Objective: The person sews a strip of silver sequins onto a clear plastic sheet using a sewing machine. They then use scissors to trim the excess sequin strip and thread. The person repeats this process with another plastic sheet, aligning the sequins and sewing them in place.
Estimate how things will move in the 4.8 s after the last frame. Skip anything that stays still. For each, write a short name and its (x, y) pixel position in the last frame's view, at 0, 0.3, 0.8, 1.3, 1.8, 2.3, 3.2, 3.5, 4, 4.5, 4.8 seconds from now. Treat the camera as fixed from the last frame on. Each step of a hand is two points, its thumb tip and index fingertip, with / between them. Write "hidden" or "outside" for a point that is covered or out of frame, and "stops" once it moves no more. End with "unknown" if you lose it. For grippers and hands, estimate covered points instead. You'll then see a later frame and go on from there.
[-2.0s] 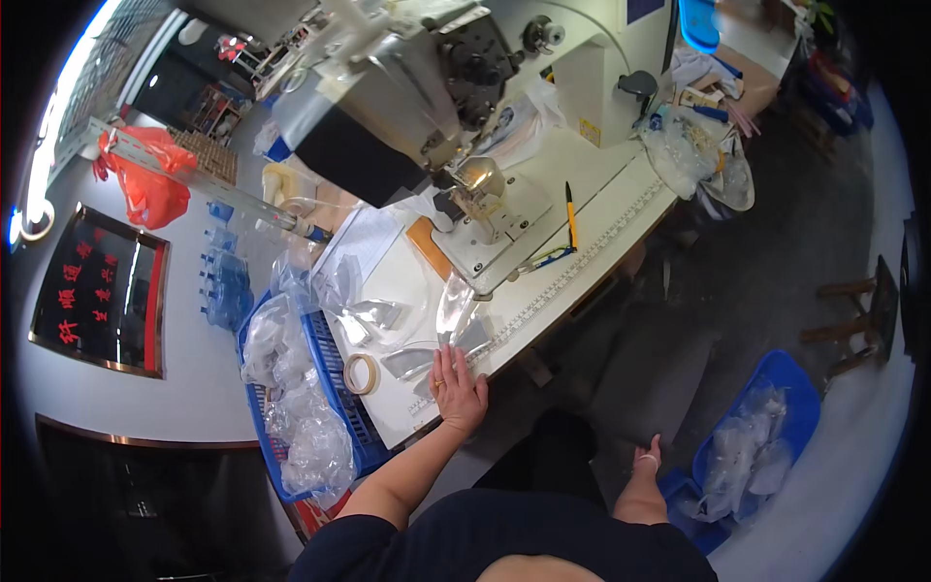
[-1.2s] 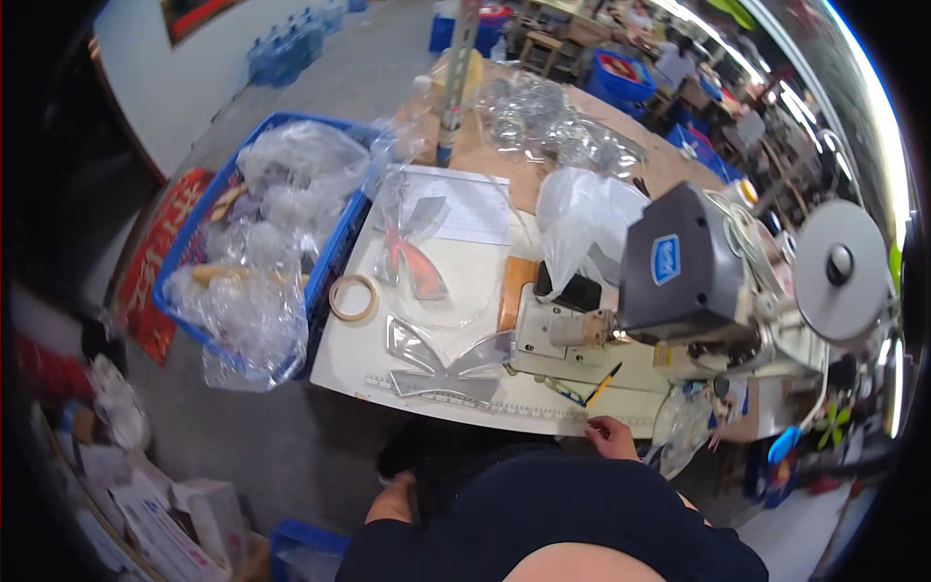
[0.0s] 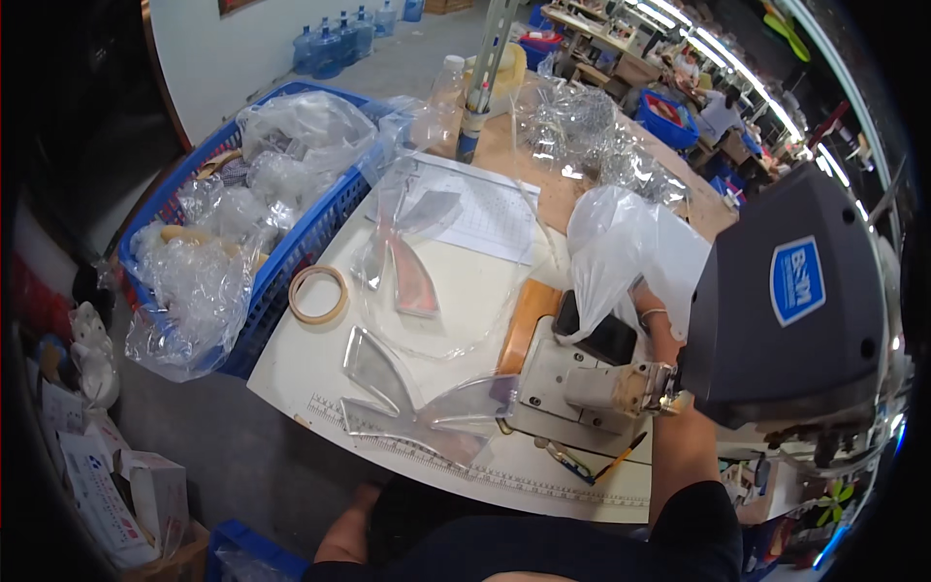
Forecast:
clear plastic strip: hidden hidden hidden hidden hidden hidden hidden hidden (485, 415) (491, 387) (487, 388)
white plastic bag: (626, 256) (624, 250) (626, 246) (628, 243) (629, 252) (621, 251) (732, 411) stops
bunch of silver sequin pieces: hidden hidden hidden hidden hidden (643, 285) (675, 403) stops
left hand: (392, 482)/(388, 476) (406, 477)/(404, 466) (394, 428)/(396, 424) (395, 437)/(394, 434) (394, 439)/(393, 437) (387, 431)/(387, 429) (423, 488)/(417, 484) (410, 522)/(401, 515) (487, 425)/(487, 415) (489, 408)/(487, 369) (486, 381)/(477, 375)
right hand: (641, 271)/(642, 264) (651, 271)/(652, 262) (665, 308)/(667, 298) (664, 256)/(664, 245) (672, 268)/(673, 255) (693, 334)/(697, 318) (537, 546)/(558, 539) (532, 552)/(539, 553) (522, 546)/(526, 538) (526, 449)/(534, 437) (502, 390)/(531, 351)

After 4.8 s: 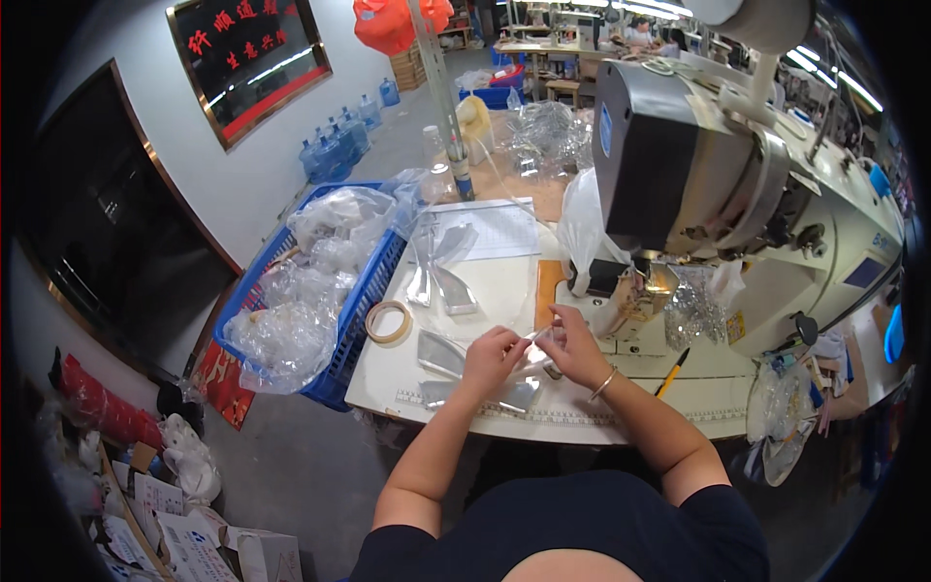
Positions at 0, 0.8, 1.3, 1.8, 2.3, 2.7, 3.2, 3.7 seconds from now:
silver sequin butterfly piece: hidden hidden hidden hidden hidden hidden (710, 298) (716, 344)
clear plastic strip: (529, 349) (603, 407) (642, 409) (599, 408) (577, 413) (576, 395) (556, 389) (565, 406)
left hand: (527, 344)/(521, 344) (612, 428)/(617, 421) (650, 447)/(645, 397) (590, 397)/(603, 386) (561, 414)/(559, 408) (562, 393)/(563, 385) (545, 375)/(547, 364) (545, 397)/(543, 379)
right hand: (539, 344)/(552, 308) (648, 365)/(620, 359) (688, 379)/(663, 376) (613, 416)/(611, 398) (597, 417)/(601, 406) (702, 313)/(709, 309) (726, 301)/(730, 292) (715, 361)/(720, 339)

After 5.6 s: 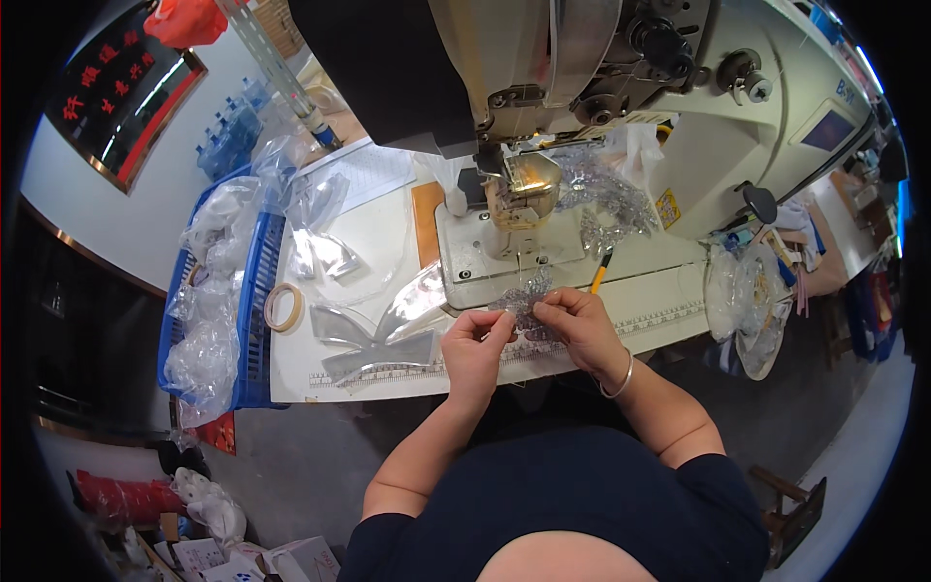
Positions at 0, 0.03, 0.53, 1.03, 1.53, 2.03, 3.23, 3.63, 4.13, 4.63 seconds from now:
silver sequin butterfly piece: (529, 308) (529, 308) (527, 311) (521, 311) (522, 318) (531, 333) (529, 344) (533, 343) (526, 354) (532, 353)
clear plastic strip: (514, 326) (513, 326) (515, 331) (517, 330) (518, 339) (521, 352) (522, 365) (526, 366) (524, 370) (525, 374)
left hand: (507, 316)/(504, 316) (507, 316)/(504, 316) (506, 314)/(501, 315) (511, 316)/(504, 303) (511, 324)/(511, 315) (523, 337)/(522, 332) (525, 353)/(523, 339) stops
right hand: (538, 308)/(536, 310) (538, 308)/(536, 311) (538, 311)/(535, 313) (532, 321)/(538, 319) (527, 335)/(535, 328) (550, 312)/(544, 291) (536, 339)/(537, 314) (547, 337)/(548, 303) (549, 342)/(550, 329) (552, 328)/(548, 324)

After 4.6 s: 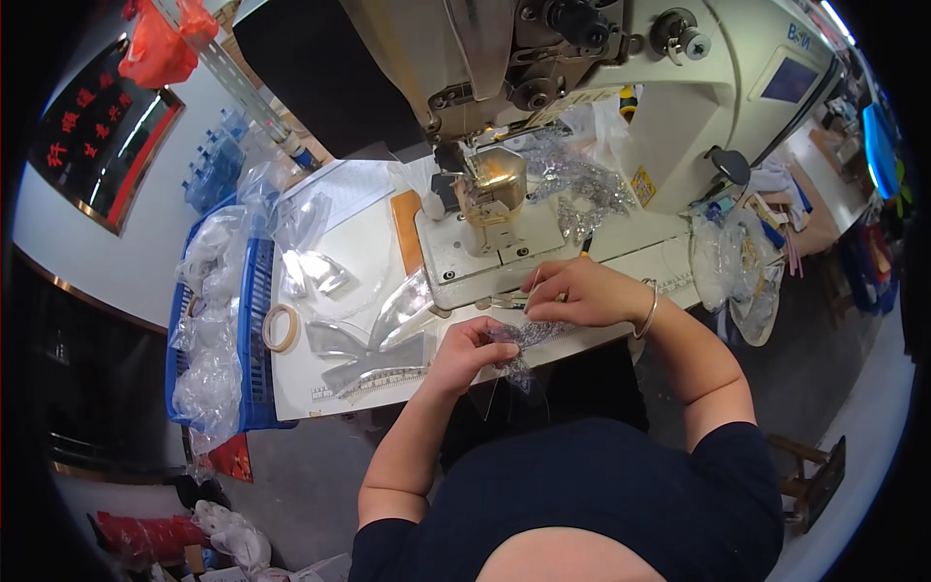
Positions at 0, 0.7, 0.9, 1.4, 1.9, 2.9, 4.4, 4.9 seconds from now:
silver sequin butterfly piece: (522, 343) (512, 336) (511, 336) (512, 328) (515, 337) (517, 304) (485, 194) (483, 196)
clear plastic strip: (518, 365) (516, 362) (516, 362) (514, 348) (516, 363) (510, 320) (464, 208) (463, 206)
left hand: (513, 348)/(511, 337) (511, 362)/(520, 326) (511, 361)/(521, 322) (521, 347)/(517, 310) (518, 346)/(524, 332) (506, 323)/(520, 282) (455, 183)/(462, 174) (455, 184)/(461, 173)
right hand: (539, 316)/(535, 313) (532, 326)/(538, 319) (533, 325)/(541, 319) (532, 324)/(543, 320) (533, 328)/(544, 322) (537, 291)/(552, 293) (507, 156)/(505, 165) (498, 165)/(493, 165)

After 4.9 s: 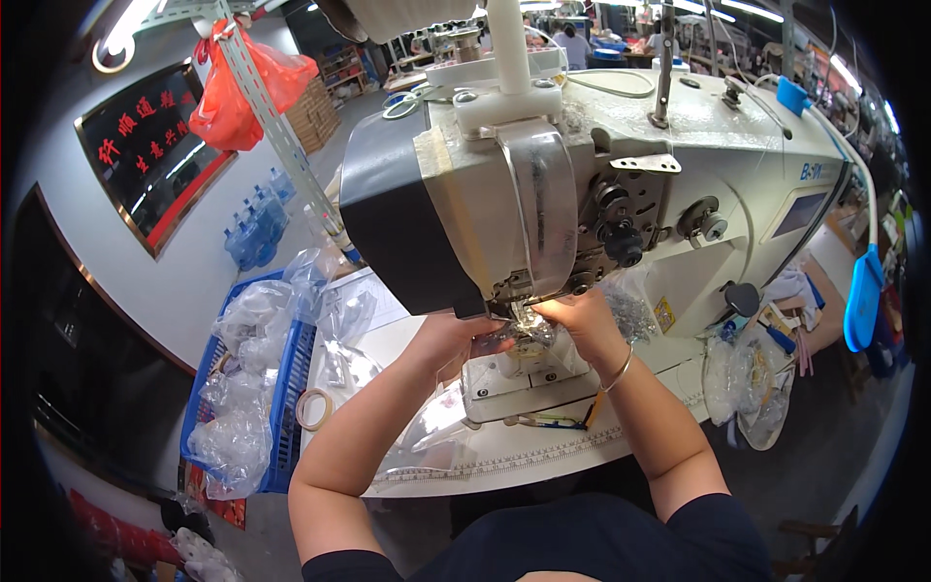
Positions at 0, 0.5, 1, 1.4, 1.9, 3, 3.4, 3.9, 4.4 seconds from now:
yellow and black pen: (594, 410) (594, 410) (594, 410) (594, 410) (593, 411) (620, 405) (632, 402) stops
thread snips: (553, 422) (553, 422) (553, 422) (553, 422) (553, 422) (620, 386) (552, 426) (537, 429) (582, 428)
silver sequin butterfly piece: (521, 332) (518, 330) (520, 324) (517, 325) (501, 339) (491, 425) (504, 426) (505, 430) (514, 426)
clear plastic strip: (502, 339) (498, 340) (498, 338) (498, 334) (494, 352) (484, 441) (500, 442) (501, 444) (512, 444)
left hand: (497, 320)/(503, 307) (493, 318)/(498, 319) (492, 318)/(497, 315) (492, 316)/(496, 304) (493, 347)/(495, 335) (477, 439)/(477, 421) (489, 438)/(494, 422) (494, 442)/(497, 424) (503, 458)/(519, 448)
right hand: (536, 305)/(531, 302) (536, 305)/(532, 302) (534, 301)/(533, 303) (533, 299)/(534, 294) (606, 387)/(600, 373) (634, 388)/(635, 372) (558, 435)/(559, 410) (552, 435)/(551, 415) (594, 439)/(598, 415)

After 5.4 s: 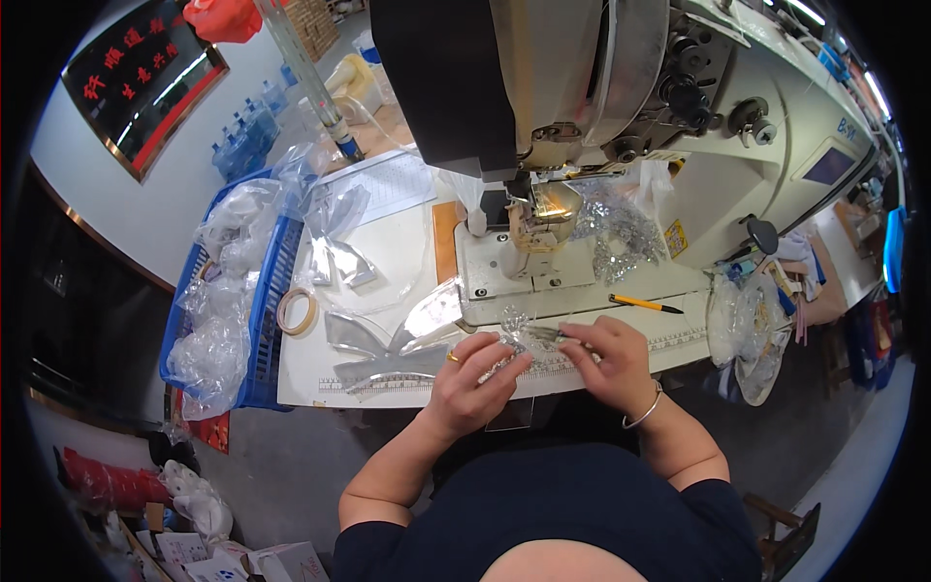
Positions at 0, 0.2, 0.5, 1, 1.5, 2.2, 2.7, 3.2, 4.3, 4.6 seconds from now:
thread snips: (553, 338) (627, 306) (595, 292) (586, 301) (579, 344) (559, 319) (560, 322) (545, 327) stops
silver sequin butterfly piece: (514, 330) (517, 339) (523, 355) (523, 326) (479, 318) (482, 330) (486, 328) (478, 325) stops
clear plastic strip: (514, 354) (537, 347) (526, 379) (520, 338) (484, 314) (485, 330) stops
left hand: (504, 368)/(525, 355) (494, 352)/(507, 325) (501, 342)/(512, 334) (501, 363)/(510, 320) (475, 339)/(464, 306) (471, 345)/(468, 321) (474, 342)/(465, 323) (472, 335)/(458, 322) stops
right hand: (574, 345)/(576, 326) (613, 316)/(608, 313) (572, 306)/(562, 301) (547, 308)/(548, 309) (544, 337)/(543, 321) (517, 319)/(517, 302) (519, 330)/(524, 322) (509, 338)/(512, 335) (513, 337)/(518, 322) (509, 341)/(515, 325)

